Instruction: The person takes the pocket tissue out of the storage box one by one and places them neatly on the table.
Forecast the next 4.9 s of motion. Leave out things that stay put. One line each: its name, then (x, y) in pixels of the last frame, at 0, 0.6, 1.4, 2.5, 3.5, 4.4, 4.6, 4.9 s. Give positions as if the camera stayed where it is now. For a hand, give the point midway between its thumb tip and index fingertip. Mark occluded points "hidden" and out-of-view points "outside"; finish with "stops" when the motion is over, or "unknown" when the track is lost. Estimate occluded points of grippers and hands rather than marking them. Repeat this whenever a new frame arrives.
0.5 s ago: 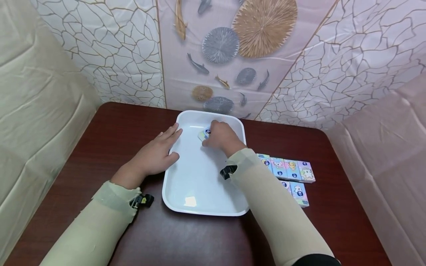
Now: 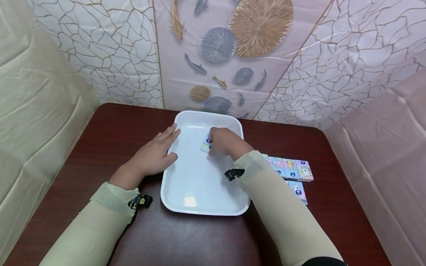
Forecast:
blue pocket tissue pack: (208, 144) (212, 158) (245, 172) (290, 181) (313, 190) stops
right hand: (215, 147) (220, 162) (251, 177) (297, 186) (317, 192) (316, 198) stops

